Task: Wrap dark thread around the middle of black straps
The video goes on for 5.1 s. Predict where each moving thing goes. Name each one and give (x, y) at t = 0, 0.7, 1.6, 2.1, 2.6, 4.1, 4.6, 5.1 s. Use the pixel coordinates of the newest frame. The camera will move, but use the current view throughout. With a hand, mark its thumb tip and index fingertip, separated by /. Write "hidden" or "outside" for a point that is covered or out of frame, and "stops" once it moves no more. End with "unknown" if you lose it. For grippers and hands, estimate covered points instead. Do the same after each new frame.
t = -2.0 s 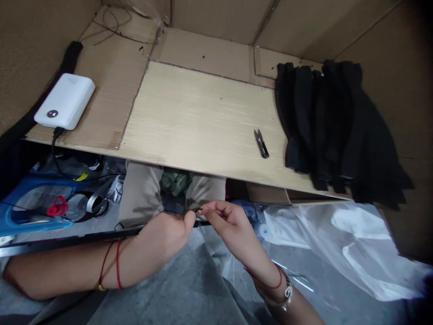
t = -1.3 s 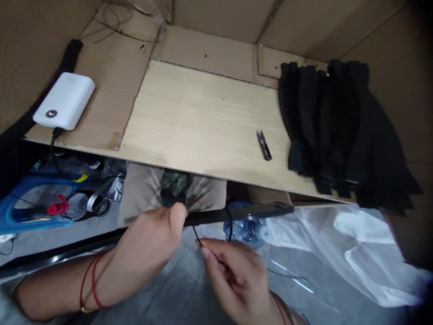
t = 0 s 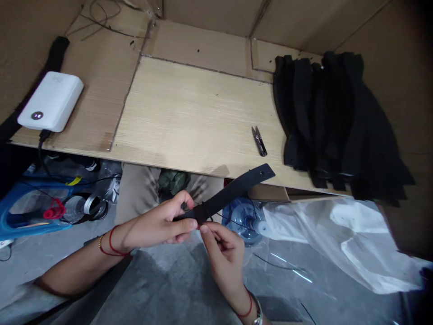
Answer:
black strap with a short thread wrap: (179, 222) (168, 222) (173, 214) (177, 219) (172, 239) (172, 211) (172, 216) (161, 228)
dark thread: (207, 221) (202, 230) (192, 219) (195, 221) (193, 230) (190, 225) (201, 228) (225, 225)
left hand: (200, 219)/(192, 212) (186, 220)/(184, 218) (192, 216)/(189, 219) (190, 216)/(189, 211) (193, 251)/(189, 241) (189, 210)/(179, 209) (188, 220)/(184, 219) (175, 229)/(176, 228)
right hand: (200, 224)/(194, 233) (211, 218)/(209, 201) (189, 224)/(189, 241) (197, 221)/(204, 244) (188, 223)/(191, 231) (188, 228)/(182, 241) (210, 215)/(209, 205) (279, 211)/(285, 215)

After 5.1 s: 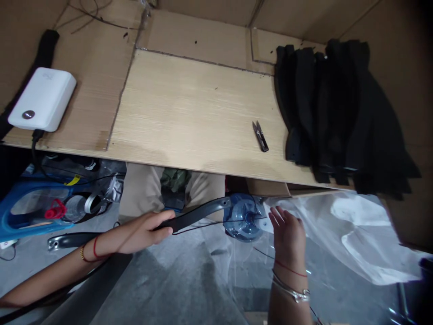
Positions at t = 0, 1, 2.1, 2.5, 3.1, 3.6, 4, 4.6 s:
black strap with a short thread wrap: (161, 227) (166, 226) (175, 212) (170, 209) (172, 220) (173, 221) (177, 220) (176, 219)
dark thread: (227, 221) (190, 219) (198, 208) (192, 205) (196, 207) (198, 206) (199, 198) (202, 207)
left hand: (176, 227)/(177, 226) (181, 217)/(191, 221) (194, 207)/(191, 212) (182, 194)/(179, 214) (184, 192)/(188, 209) (189, 196)/(186, 220) (197, 200)/(196, 215) (191, 197)/(187, 220)
right hand: (281, 207)/(287, 211) (190, 218)/(189, 224) (197, 201)/(194, 208) (194, 201)/(190, 206) (199, 202)/(194, 206) (190, 209)/(183, 189) (193, 197)/(191, 192) (204, 203)/(198, 216)

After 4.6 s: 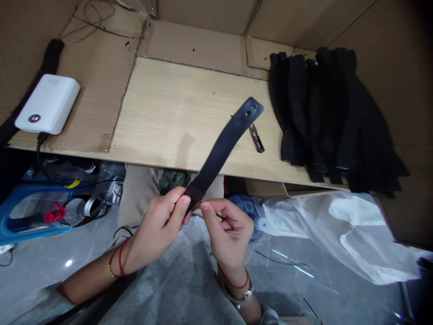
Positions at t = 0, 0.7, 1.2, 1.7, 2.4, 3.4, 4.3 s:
black strap with a short thread wrap: (176, 217) (177, 212) (180, 213) (179, 212) (182, 192) (207, 54) (193, 72)
dark thread: (200, 204) (204, 206) (202, 206) (201, 203) (204, 175) (262, 75) (238, 78)
left hand: (190, 196)/(186, 217) (199, 202)/(189, 215) (196, 202)/(193, 215) (197, 198)/(192, 211) (201, 158)/(200, 182) outside/(228, 43) (219, 40)/(217, 64)
right hand: (202, 201)/(197, 213) (209, 207)/(205, 218) (204, 202)/(201, 211) (203, 202)/(199, 208) (206, 169)/(199, 179) (237, 13)/(233, 48) (217, 49)/(219, 66)

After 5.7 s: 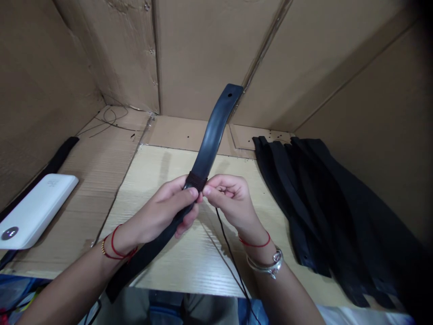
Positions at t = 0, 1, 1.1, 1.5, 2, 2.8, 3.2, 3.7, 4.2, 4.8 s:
black strap with a short thread wrap: (181, 211) (182, 214) (182, 214) (181, 215) (190, 223) (188, 211) (185, 208) (184, 212) (187, 212) (187, 217)
dark thread: (220, 221) (219, 221) (220, 221) (218, 224) (222, 230) (221, 221) (222, 224) (219, 225) (219, 228) (221, 225)
left hand: (203, 187)/(200, 201) (202, 198)/(202, 203) (202, 199)/(203, 204) (197, 199)/(202, 206) (197, 213)/(207, 225) (203, 187)/(203, 199) (197, 181)/(200, 195) (195, 178)/(203, 192) (200, 185)/(206, 204) (208, 192)/(206, 200)
right hand: (201, 187)/(204, 197) (203, 189)/(208, 199) (204, 189)/(208, 199) (202, 192)/(207, 200) (206, 205)/(190, 187) (201, 179)/(206, 180) (201, 177)/(205, 189) (204, 179)/(204, 186) (206, 188)/(197, 178) (198, 183)/(200, 186)

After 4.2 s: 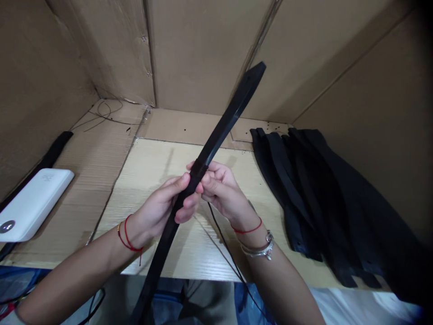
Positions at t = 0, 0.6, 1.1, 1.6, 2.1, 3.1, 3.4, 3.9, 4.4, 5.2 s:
dark thread: (213, 215) (216, 213) (219, 211) (219, 213) (226, 220) (196, 176) (196, 176) (197, 177) (197, 175) (209, 212)
left hand: (194, 174)/(201, 192) (203, 182)/(202, 190) (201, 173)/(198, 183) (202, 175)/(194, 187) (196, 171)/(194, 184) (194, 168)/(190, 200) (196, 172)/(192, 197) (195, 175)/(194, 190) (190, 170)/(195, 192) (192, 160)/(202, 187)
right hand: (200, 176)/(192, 168) (192, 172)/(195, 176) (198, 165)/(197, 179) (196, 169)/(195, 182) (196, 169)/(197, 176) (197, 174)/(194, 179) (198, 173)/(194, 178) (198, 172)/(197, 178) (196, 172)/(197, 179) (193, 164)/(196, 170)

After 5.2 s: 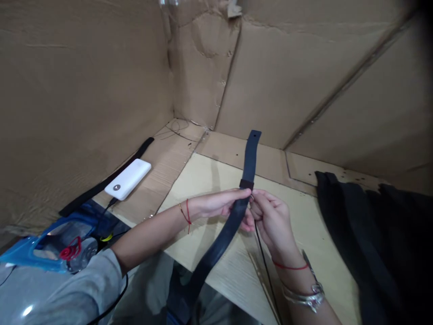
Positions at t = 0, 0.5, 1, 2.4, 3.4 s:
black strap with a short thread wrap: (235, 219) (248, 215) (253, 208) (257, 214) (259, 215)
black strap with a long thread wrap: (116, 174) (116, 174) (118, 175) (133, 175) (132, 187)
dark thread: (259, 239) (259, 236) (262, 229) (269, 238) (270, 240)
left hand: (250, 187)/(256, 214) (201, 192)/(206, 186) (97, 196)/(93, 192) (72, 239)/(84, 269) (66, 255)/(69, 291)
right hand: (251, 190)/(250, 196) (251, 188)/(267, 201) (257, 183)/(270, 197) (264, 185)/(277, 197) (267, 184)/(279, 199)

